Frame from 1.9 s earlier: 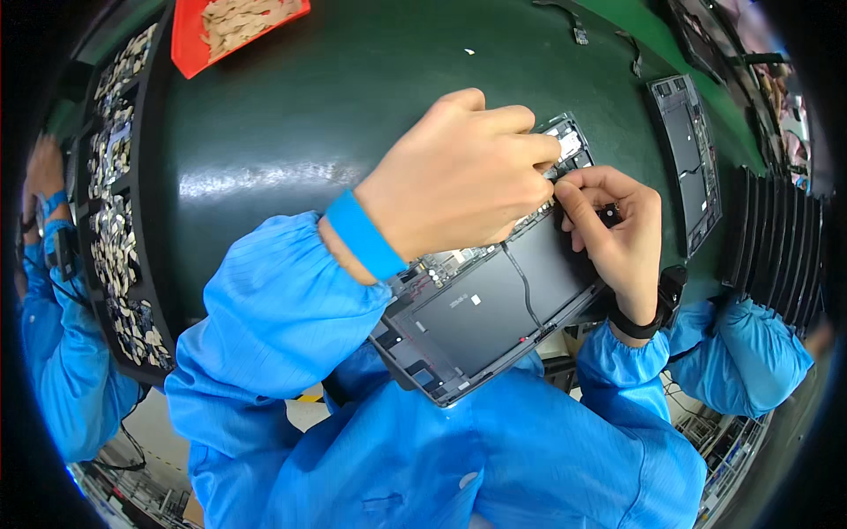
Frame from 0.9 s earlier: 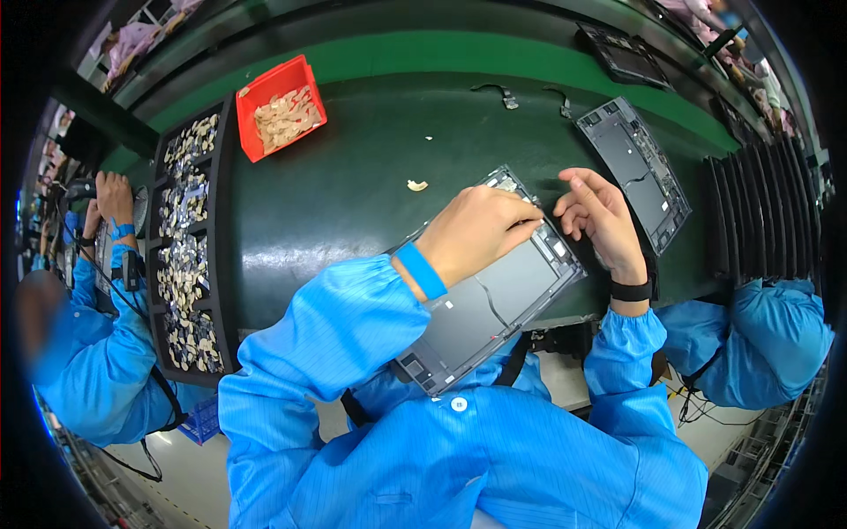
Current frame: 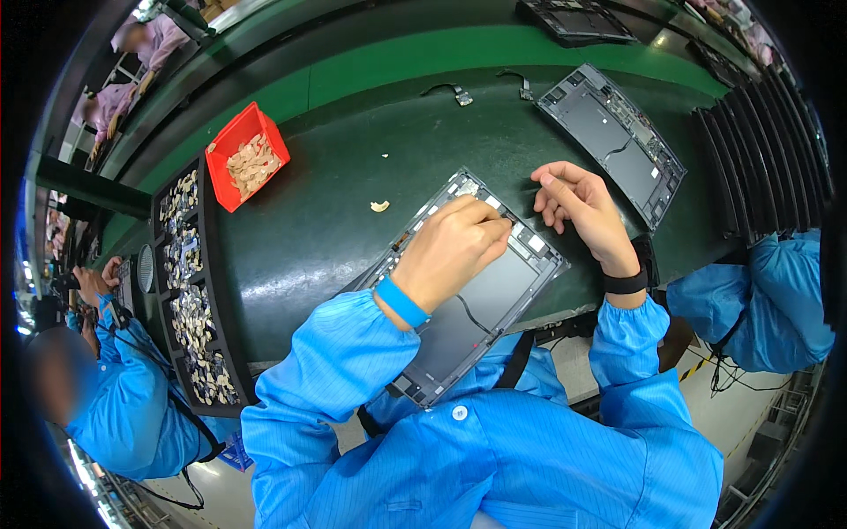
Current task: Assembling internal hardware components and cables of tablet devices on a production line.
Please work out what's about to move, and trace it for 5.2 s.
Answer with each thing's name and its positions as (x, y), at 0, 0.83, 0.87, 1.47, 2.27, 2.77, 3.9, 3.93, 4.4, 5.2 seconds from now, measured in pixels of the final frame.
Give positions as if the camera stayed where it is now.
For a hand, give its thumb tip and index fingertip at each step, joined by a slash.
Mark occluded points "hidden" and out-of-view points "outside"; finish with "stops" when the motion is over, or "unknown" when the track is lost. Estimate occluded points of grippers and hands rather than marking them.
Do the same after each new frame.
gray tablet chassis: (463, 291) (463, 291) (463, 291) (463, 291) (463, 291) (437, 273) (235, 88) stops
gray tablet chassis: (576, 19) (576, 19) (576, 19) (576, 19) (576, 19) (576, 19) (576, 19) (576, 19) (540, 20) (458, 151)
left hand: (504, 238)/(505, 226) (505, 236)/(509, 223) (505, 236)/(509, 223) (510, 237)/(509, 223) (524, 253)/(509, 223) (522, 330)/(514, 251) (516, 227)/(515, 204) (513, 226)/(512, 206) (500, 205)/(493, 214) (370, 275)/(364, 261)
right hand: (543, 176)/(532, 180) (541, 179)/(529, 186) (541, 179)/(529, 186) (535, 182)/(526, 186) (530, 184)/(525, 187) (530, 225)/(535, 224) (418, 12)/(426, 6) (418, 13)/(426, 7) (572, 22)/(592, 26) (570, 102)/(564, 89)

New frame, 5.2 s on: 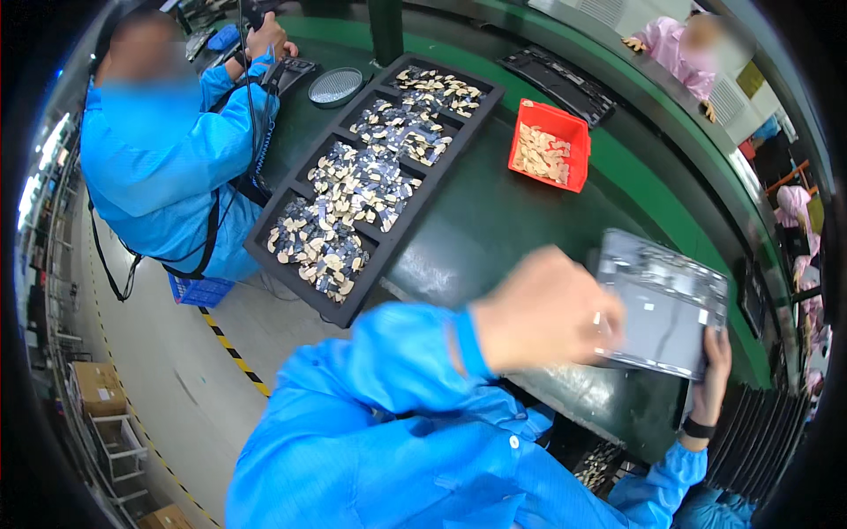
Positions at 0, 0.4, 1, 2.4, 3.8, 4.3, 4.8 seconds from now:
gray tablet chassis: (658, 304) (598, 309) stops
left hand: (613, 340)/(603, 324) (398, 146)/(386, 134) (617, 235)/(626, 224) (611, 183)/(615, 180) (592, 143)/(600, 132) (618, 233)/(629, 226) (615, 242)/(623, 230)
right hand: (710, 330)/(708, 316) (662, 310)/(665, 305) (637, 218)/(617, 206) (639, 236)/(629, 223) (631, 234)/(631, 214) (612, 245)/(604, 242) (612, 248)/(605, 242)

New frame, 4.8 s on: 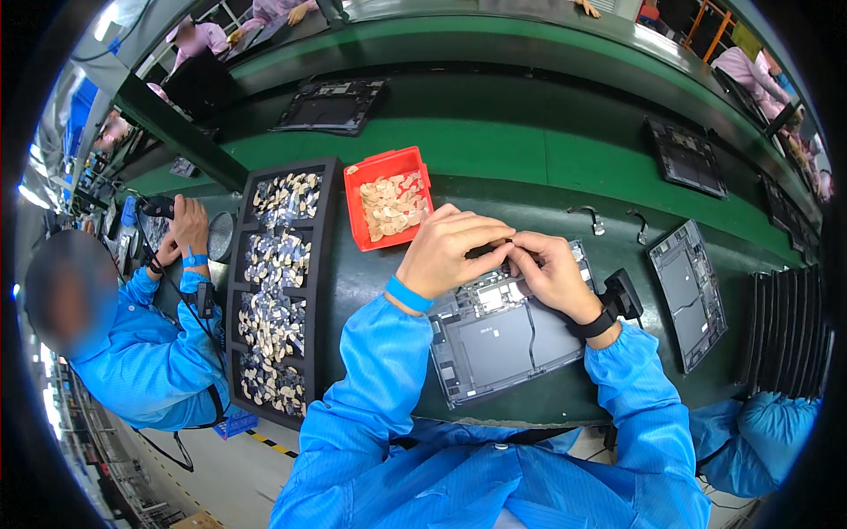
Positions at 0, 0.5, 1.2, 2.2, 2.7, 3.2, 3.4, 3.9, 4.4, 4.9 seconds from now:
black flex cable: (510, 241) (505, 246) (511, 219) (598, 349) (596, 323) (597, 320) (595, 319) (590, 316) (580, 314) (579, 313)
left hand: (504, 249)/(507, 233) (495, 245)/(500, 237) (417, 182)/(413, 173) (548, 306)/(560, 285) (549, 309)/(561, 303) (554, 310)/(567, 302) (553, 309)/(562, 302) (560, 310)/(568, 291) stops
right hand: (509, 252)/(500, 248) (506, 256)/(499, 251) (511, 239)/(500, 223) (612, 330)/(606, 321) (588, 307)/(589, 304) (592, 304)/(594, 301) unknown

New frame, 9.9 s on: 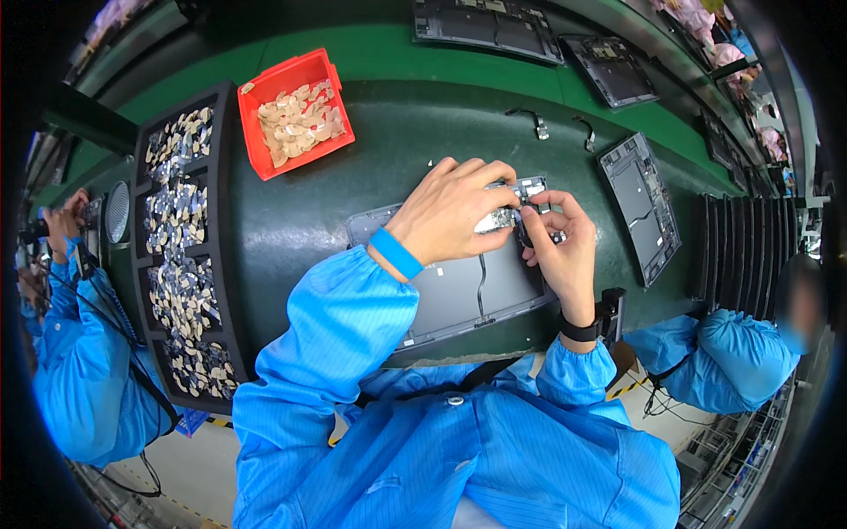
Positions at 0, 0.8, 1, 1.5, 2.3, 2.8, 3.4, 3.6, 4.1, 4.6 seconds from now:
gray tablet chassis: (454, 267) (454, 267) (454, 267) (454, 267) (454, 267) (454, 267) (454, 267) (454, 267) (454, 267) (449, 249)
black flex cable: (531, 224) (532, 223) (534, 223) (547, 220) (533, 129) (511, 124) (537, 146) (541, 153) (525, 131) (518, 134)
left hand: (498, 231)/(508, 207) (501, 229)/(509, 206) (501, 231)/(508, 206) (502, 231)/(508, 210) (508, 237)/(509, 231) (540, 282)/(555, 287) unknown
right hand: (525, 212)/(530, 203) (523, 218)/(529, 208) (525, 217)/(532, 209) (538, 210)/(546, 197) (524, 124)/(521, 113) (504, 114)/(500, 113) (528, 140)/(524, 138) (537, 146)/(533, 145) (510, 124)/(504, 116) (504, 129)/(498, 122)

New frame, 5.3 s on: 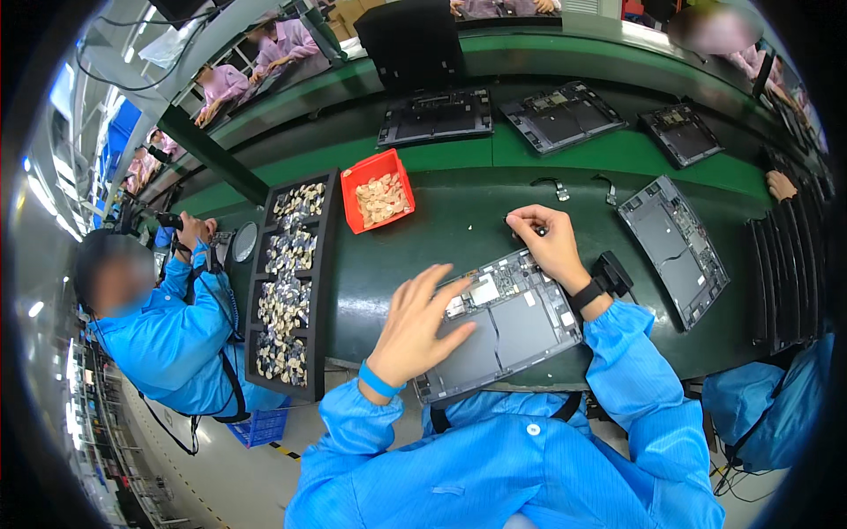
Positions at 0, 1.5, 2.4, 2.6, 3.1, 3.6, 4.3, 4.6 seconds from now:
black flex cable: (524, 226) (520, 223) hidden hidden hidden hidden (541, 201) (539, 239)
gray tablet chassis: (437, 116) (536, 80) (686, 241) stops
gray tablet chassis: (562, 116) (562, 116) (524, 119) (525, 121) (523, 102) (694, 215) (709, 235) (709, 235)
left hand: (468, 323)/(459, 277) (466, 51)/(472, 64) (503, 129)/(463, 98) (504, 130)/(470, 114) (496, 92)/(480, 101) (684, 221)/(684, 231) (491, 285)/(483, 251) (488, 286)/(501, 263)
right hand: (511, 220)/(510, 219) (508, 219)/(506, 219) (497, 220)/(496, 219) (498, 220)/(497, 220) (496, 216)/(493, 219) (499, 216)/(496, 214) (534, 192)/(530, 193) (529, 234)/(528, 233)

